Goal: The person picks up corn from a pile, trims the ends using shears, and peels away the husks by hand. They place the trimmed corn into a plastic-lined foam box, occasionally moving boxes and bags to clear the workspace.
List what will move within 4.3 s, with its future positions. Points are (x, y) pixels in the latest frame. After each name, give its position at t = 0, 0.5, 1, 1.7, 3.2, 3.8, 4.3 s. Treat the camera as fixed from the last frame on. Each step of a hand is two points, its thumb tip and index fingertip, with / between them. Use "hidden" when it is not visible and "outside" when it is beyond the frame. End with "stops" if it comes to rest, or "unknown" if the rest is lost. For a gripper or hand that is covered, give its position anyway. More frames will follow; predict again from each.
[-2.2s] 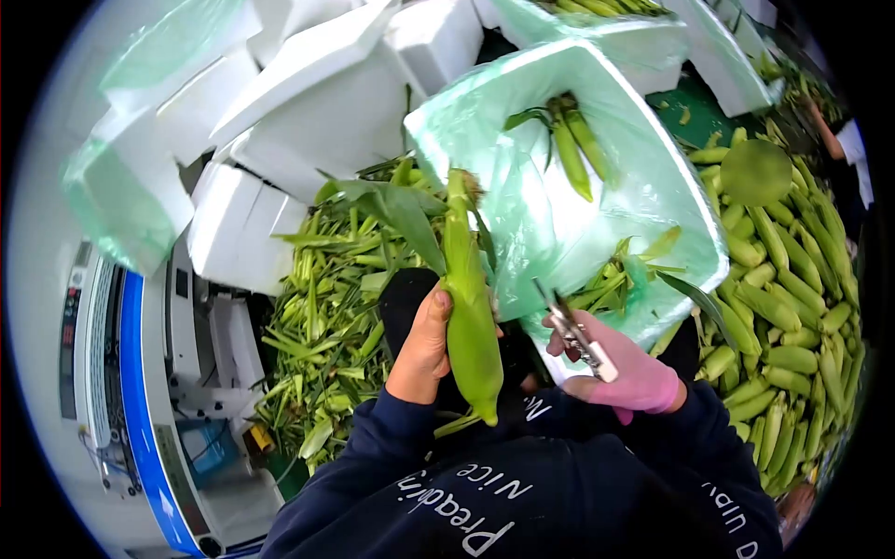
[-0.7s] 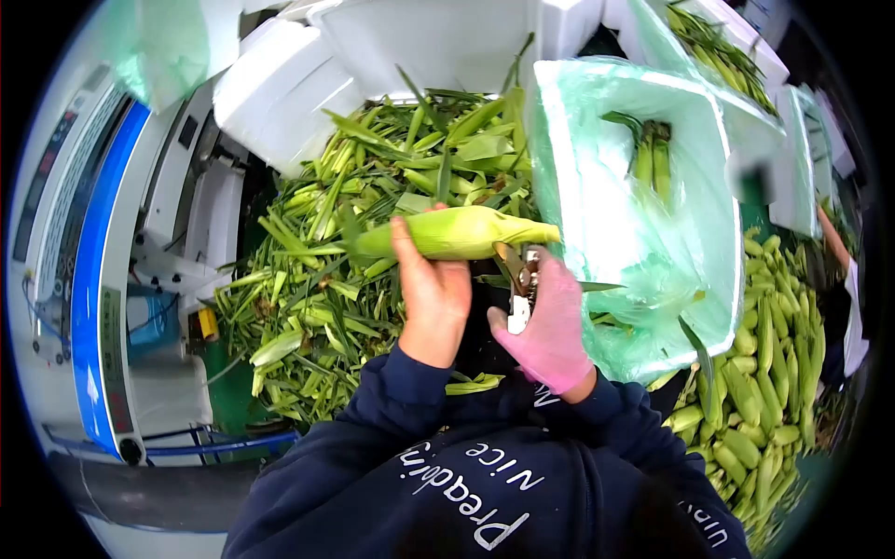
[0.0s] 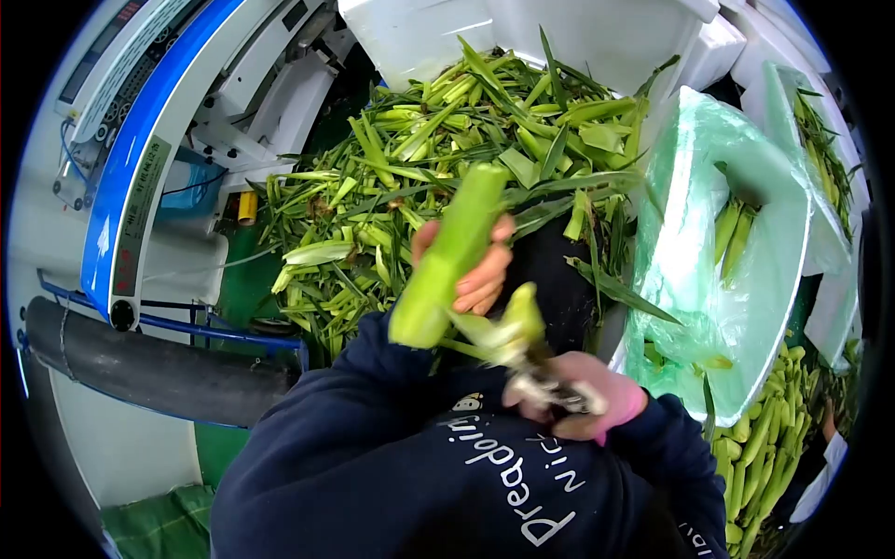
pink-handled pruning shears: (548, 387) (604, 260) (691, 346) (745, 412) (746, 351) (605, 264) (524, 293)
ear of corn in green husk: (447, 259) (498, 293) (640, 349) (736, 386) hidden hidden hidden
ear of corn in green husk: (724, 231) (724, 231) (724, 231) (724, 231) (734, 288) (490, 290) (429, 207)
left hand: (415, 222)/(498, 241) (502, 317)/(518, 269) (619, 368)/(642, 325) (728, 384)/(717, 379) (726, 306)/(720, 265) (477, 334)/(497, 263) (378, 197)/(410, 178)
right hand: (554, 437)/(511, 400) (592, 303)/(583, 278) (677, 378)/(670, 347) (727, 412)/(743, 388) (734, 372)/(742, 337) (591, 306)/(585, 280) (499, 336)/(523, 273)

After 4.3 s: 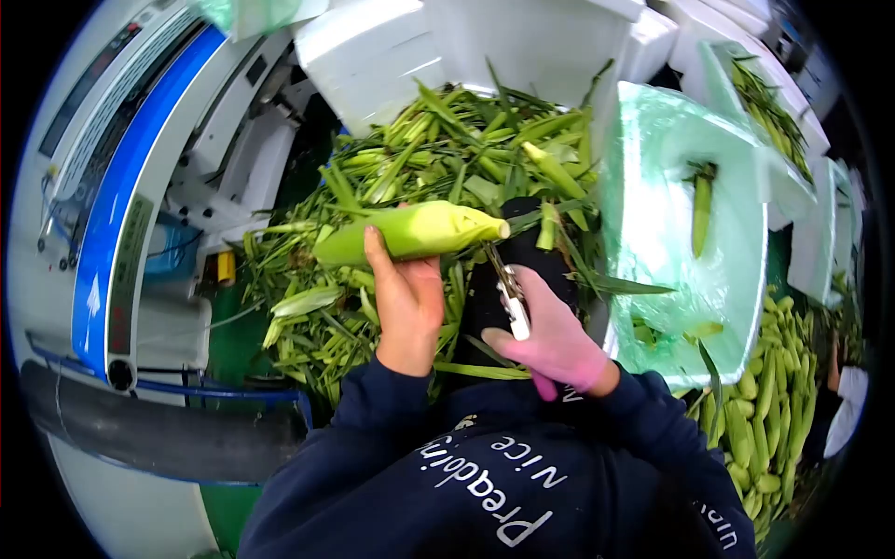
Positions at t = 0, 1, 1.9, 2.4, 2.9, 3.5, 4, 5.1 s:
pink-handled pruning shears: (509, 293) (523, 250) (708, 354) (768, 444) (756, 468) (679, 455) (739, 374) (573, 303)
ear of corn in green husk: (413, 232) (402, 330) (655, 358) (729, 416) hidden hidden hidden hidden
ear of corn in green husk: (702, 212) (702, 212) (702, 212) (702, 212) (702, 212) (700, 222) (628, 170) (435, 273)
left hand: (365, 229)/(390, 210) (367, 318)/(423, 287) (625, 402)/(632, 336) (518, 112)/(514, 139) (706, 177)/(704, 173) (710, 208)/(712, 225) (654, 203)/(638, 174) (402, 236)/(423, 222)
right hand: (494, 336)/(505, 277) (538, 232)/(520, 238) (688, 371)/(681, 342) (756, 450)/(752, 433) (746, 462)/(749, 457) (676, 459)/(666, 443) (721, 402)/(721, 349) (559, 339)/(550, 299)

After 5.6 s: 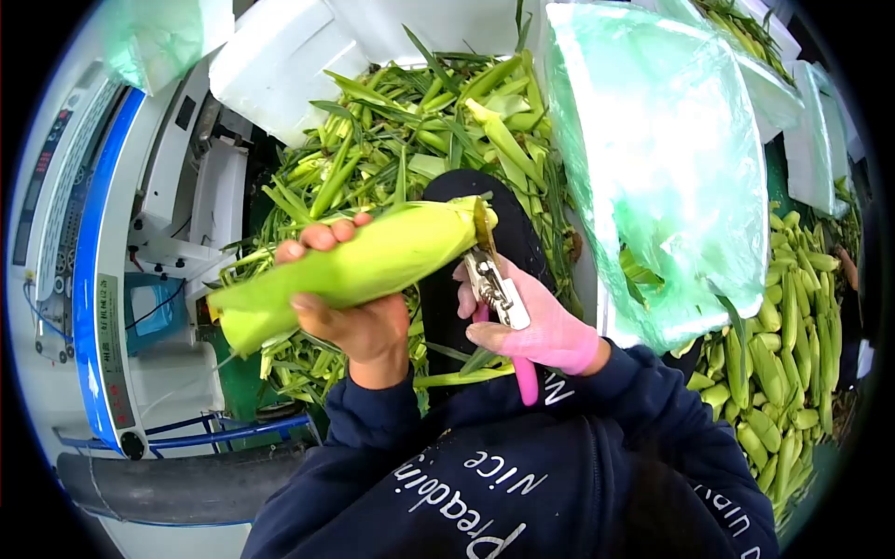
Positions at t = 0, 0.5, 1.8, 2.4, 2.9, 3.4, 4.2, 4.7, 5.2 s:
pink-handled pruning shears: (491, 282) (531, 360) (585, 307) (686, 325) (694, 341) (721, 337) (747, 365) (771, 502) (722, 418)
ear of corn in green husk: (357, 268) (329, 365) (414, 297) (617, 353) (650, 360) (692, 323) (700, 384) hidden hidden
white foam box with green plastic liner: (657, 175) (657, 175) (657, 175) (657, 175) (657, 175) (657, 175) (657, 175) (663, 174) (637, 164)
left hand: (292, 301)/(299, 248) (279, 301)/(325, 330) (378, 260)/(424, 256) (593, 379)/(614, 309) (648, 284)/(650, 280) (682, 345)/(661, 333) (691, 354)/(679, 362) (631, 365)/(658, 340) (603, 196)/(558, 168)
right hand: (475, 337)/(460, 281) (562, 429)/(503, 399) (576, 358)/(550, 336) (662, 371)/(649, 353) (675, 373)/(665, 350) (701, 347)/(708, 329) (732, 390)/(723, 357) (766, 496)/(770, 486) (710, 422)/(690, 421)

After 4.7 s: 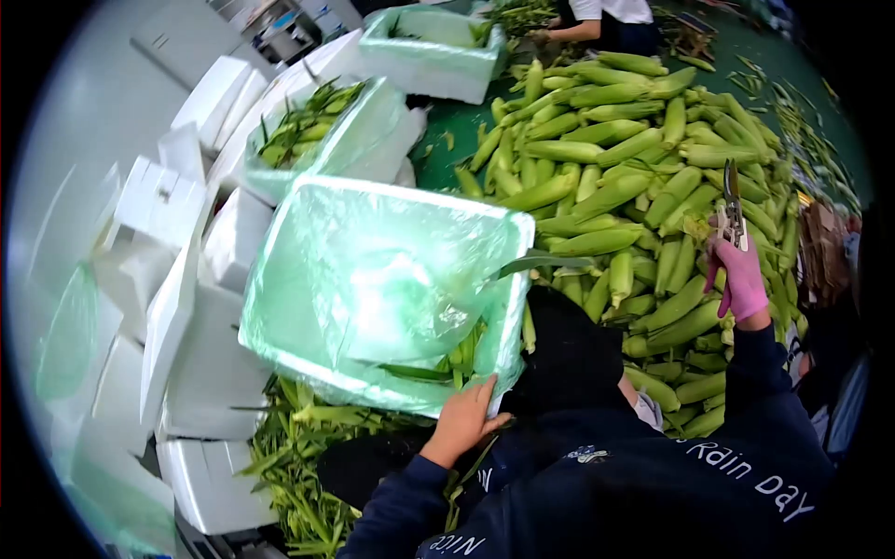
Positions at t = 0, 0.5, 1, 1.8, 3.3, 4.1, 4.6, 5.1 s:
pink-handled pruning shears: (731, 224) (596, 318) (575, 303) (527, 269) hidden hidden hidden hidden
white foam box with green plastic liner: (389, 296) (389, 298) (335, 264) (165, 291) (79, 207) (58, 238) (72, 178) (114, 161)
left hand: (503, 410)/(493, 377) (379, 368)/(352, 389) (344, 438)/(335, 428) (208, 311)/(194, 302) (55, 268)/(64, 256) (46, 292)/(54, 283) (28, 241)/(44, 232) (65, 200)/(84, 198)
right hand: (719, 239)/(710, 228) (592, 337)/(586, 358) (584, 314)/(577, 321) (534, 305)/(519, 278) unknown

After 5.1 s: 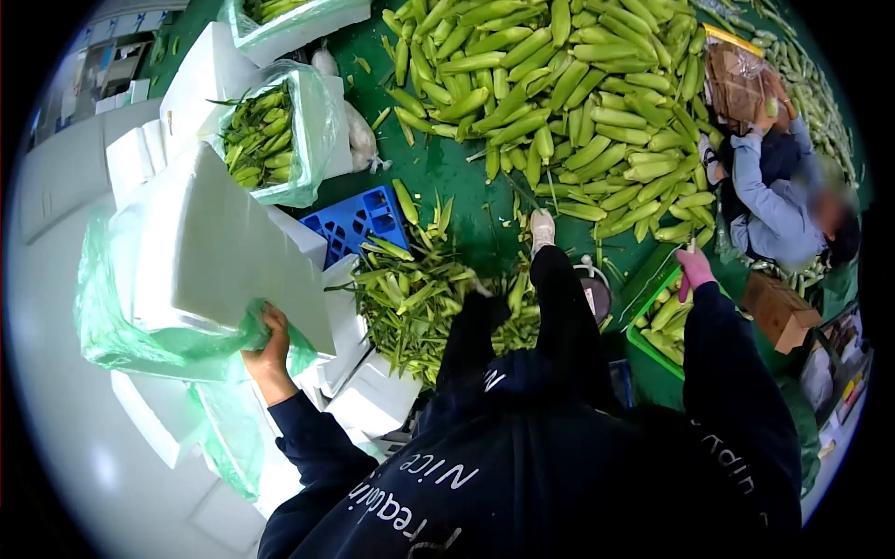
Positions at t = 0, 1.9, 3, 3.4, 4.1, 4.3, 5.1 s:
pink-handled pruning shears: (688, 261) hidden (469, 401) (446, 335) (465, 252) (478, 254) (501, 257)
white foam box with green plastic liner: (203, 273) (191, 514) hidden hidden hidden hidden hidden
flat white foam lid: hidden (245, 453) (277, 328) (278, 314) stops
left hand: (242, 319)/(250, 304) (226, 508)/(220, 509) (309, 332)/(310, 322) (336, 342)/(336, 334) (313, 383)/(310, 379) (279, 311)/(273, 302) (337, 237)/(337, 222)
right hand: (677, 252)/(680, 251) (383, 328)/(390, 310) (470, 406)/(466, 392) (446, 340)/(444, 333) (464, 254)/(459, 266) (483, 251)/(472, 263) (496, 263)/(484, 263)

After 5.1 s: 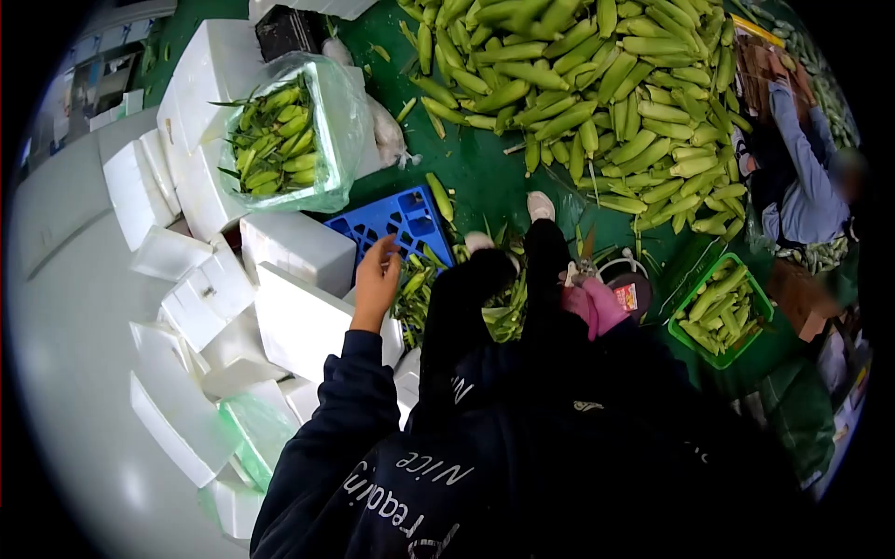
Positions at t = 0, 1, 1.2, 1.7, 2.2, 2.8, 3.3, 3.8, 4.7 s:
pink-handled pruning shears: (579, 273) (517, 240) (524, 251) (508, 246) (514, 244) (498, 267) (526, 276) (552, 244) (420, 138)
trimmed green ear of corn: (439, 196) (439, 196) (437, 188) (501, 212) (494, 193) hidden hidden hidden hidden
trimmed green ear of corn: hidden (503, 199) (503, 199) (503, 199) (496, 176) hidden hidden hidden hidden
lined foam box full of corn: (291, 137) (291, 137) (291, 137) (291, 137) (291, 137) (291, 137) (291, 137) (291, 137) (310, 145)
left hand: (396, 257)/(393, 238) (450, 200)/(439, 199) (450, 194)/(436, 198) (491, 204)/(498, 202) (481, 194)/(489, 182) (545, 118)/(541, 101) (431, 239)/(428, 232) (512, 264)/(523, 265) (337, 176)/(332, 171)
right hand: (575, 279)/(560, 278) (497, 231)/(492, 234) (503, 233)/(499, 238) (503, 220)/(493, 225) (511, 222)/(500, 220) (497, 257)/(491, 261) (553, 278)/(545, 273) (525, 248)/(520, 256) (389, 163)/(392, 159)

